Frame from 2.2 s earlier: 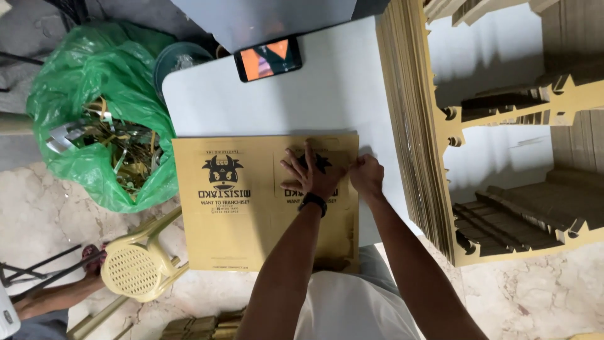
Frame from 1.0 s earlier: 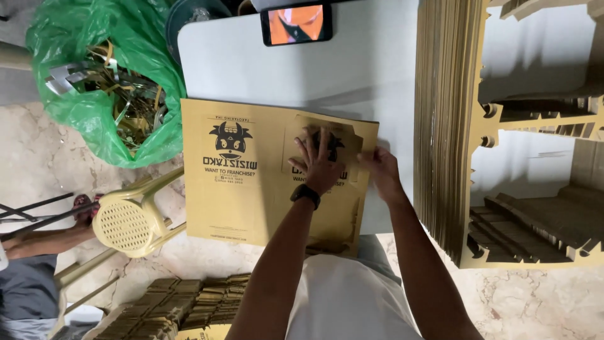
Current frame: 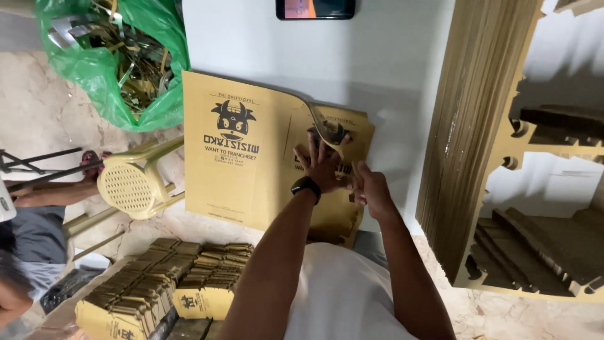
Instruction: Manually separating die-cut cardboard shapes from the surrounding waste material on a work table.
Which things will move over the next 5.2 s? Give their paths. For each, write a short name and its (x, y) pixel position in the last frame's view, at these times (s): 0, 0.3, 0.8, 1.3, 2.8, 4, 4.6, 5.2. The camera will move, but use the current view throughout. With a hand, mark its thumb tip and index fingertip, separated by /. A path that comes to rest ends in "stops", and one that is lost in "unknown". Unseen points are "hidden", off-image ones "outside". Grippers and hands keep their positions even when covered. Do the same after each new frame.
stack of printed die-cut cardboard sheets: (272, 162) (273, 157) (265, 163) (257, 165) (240, 165) (274, 142) (259, 161) (263, 158)
bunch of printed cardboard box blanks: (321, 176) (321, 176) (321, 176) (321, 176) (315, 168) stops
left hand: (353, 179)/(345, 145) (350, 179)/(347, 135) (307, 115)/(301, 86) (295, 115)/(292, 102) (248, 153)/(241, 156) (260, 217)/(261, 218) (250, 217)/(251, 218) (272, 219)/(264, 220)
right hand: (362, 156)/(356, 186) (373, 152)/(356, 167) (309, 176)/(313, 172) (351, 174)/(364, 177) (281, 167)/(287, 178) (257, 197)/(273, 204) (258, 216)/(277, 223) (263, 227)/(285, 231)

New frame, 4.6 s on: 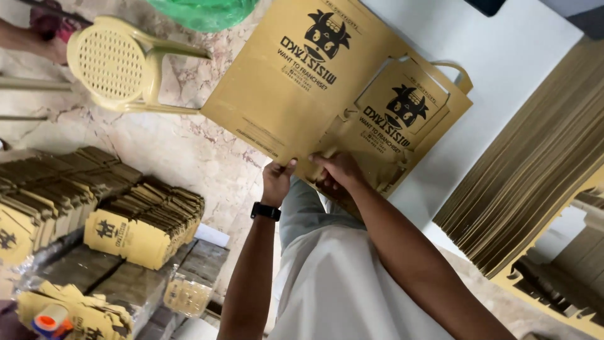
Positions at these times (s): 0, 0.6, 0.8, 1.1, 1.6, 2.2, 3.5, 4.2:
bunch of printed cardboard box blanks: (383, 134) (381, 138) (378, 137) (384, 133) (381, 138) (379, 137) (393, 147) (407, 154)
left hand: (298, 155)/(297, 157) (307, 171)/(293, 169) (313, 177)/(297, 176) (301, 162)/(293, 164) (306, 165)/(295, 181) (295, 146)/(296, 155) (350, 204)/(345, 198) (346, 186)/(340, 179)
right hand: (310, 157)/(320, 175) (304, 172)/(322, 186) (300, 174)/(325, 180) (307, 171)/(323, 184) (310, 174)/(321, 175) (320, 169)/(328, 174) (389, 209)/(377, 207) (374, 208)/(380, 213)

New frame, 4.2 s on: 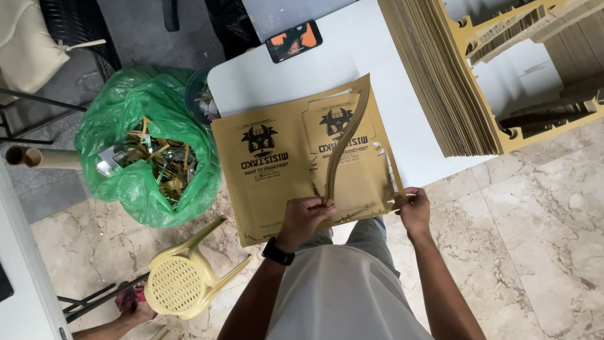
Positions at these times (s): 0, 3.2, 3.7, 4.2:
bunch of printed cardboard box blanks: (347, 153) (477, 225) outside outside
left hand: (339, 204)/(335, 204) (333, 226)/(332, 199) (399, 127)/(407, 119) (400, 160)/(393, 155)

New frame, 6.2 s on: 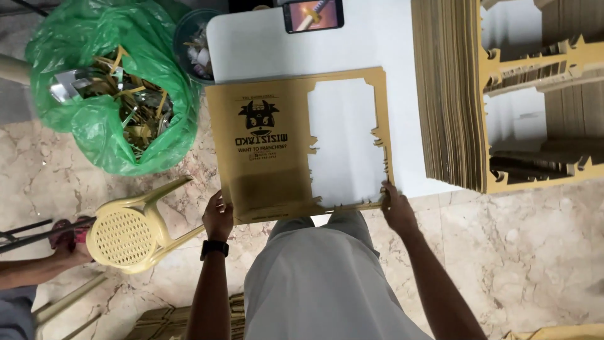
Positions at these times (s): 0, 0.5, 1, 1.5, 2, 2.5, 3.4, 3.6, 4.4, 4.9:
left hand: (231, 204)/(222, 191) (237, 206)/(224, 194) (235, 207)/(222, 194) (234, 207)/(222, 194) (234, 206)/(221, 194) (236, 203)/(226, 194) (232, 209)/(231, 207) (232, 210)/(232, 208) (237, 205)/(224, 195) (247, 216)/(232, 206)
right hand: (383, 209)/(384, 183) (386, 205)/(384, 184) (395, 204)/(390, 191) (394, 200)/(390, 185) (397, 199)/(394, 183) (396, 205)/(388, 182) (379, 143)/(374, 122) (380, 141)/(374, 123) (383, 143)/(378, 127) (390, 133)/(377, 118)

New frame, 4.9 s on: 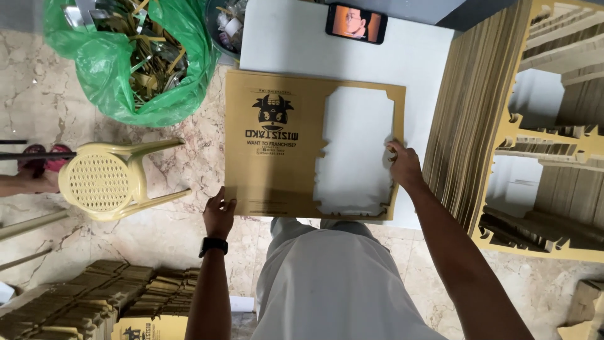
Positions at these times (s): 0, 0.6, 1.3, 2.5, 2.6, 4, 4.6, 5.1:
left hand: (235, 200)/(222, 186) (321, 111)/(321, 83) (327, 98)/(330, 82) (330, 89)/(336, 83) (329, 92)/(335, 84) (290, 98)/(290, 75) (232, 152)/(229, 145) (256, 118)/(232, 107)
right hand: (395, 162)/(388, 145) (397, 162)/(392, 142) (399, 161)/(393, 141) (391, 216)/(389, 204) (392, 217)/(391, 207) (391, 218)/(389, 207) (387, 227)/(392, 197) (323, 122)/(336, 116)

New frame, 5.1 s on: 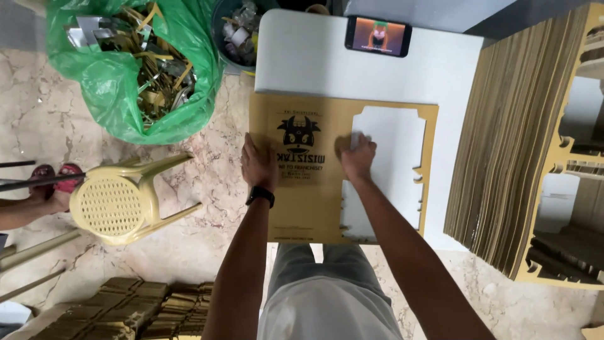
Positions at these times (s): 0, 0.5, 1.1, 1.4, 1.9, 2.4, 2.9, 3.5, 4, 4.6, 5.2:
stack of printed die-cut cardboard sheets: (340, 170) (338, 168) (343, 164) (344, 165) (343, 163) (346, 162) (345, 164) (339, 164) (339, 158) (340, 165) (336, 164)
left hand: (273, 144)/(247, 133) (274, 144)/(248, 133) (330, 129)/(293, 100) (334, 132)/(297, 101) (334, 129)/(288, 103) (325, 148)/(300, 105) (334, 182)/(322, 132) (334, 184)/(321, 138) (329, 183)/(319, 130) (259, 125)/(254, 120) (262, 122)/(254, 126)
right hand: (343, 142)/(355, 134) (333, 128)/(347, 133) (344, 129)/(349, 135) (342, 129)/(351, 134) (338, 132)/(349, 139) (338, 128)/(334, 127) (341, 123)/(333, 142) (350, 137)/(349, 159) (344, 125)/(340, 131) (339, 120)/(347, 123) (261, 124)/(268, 139)

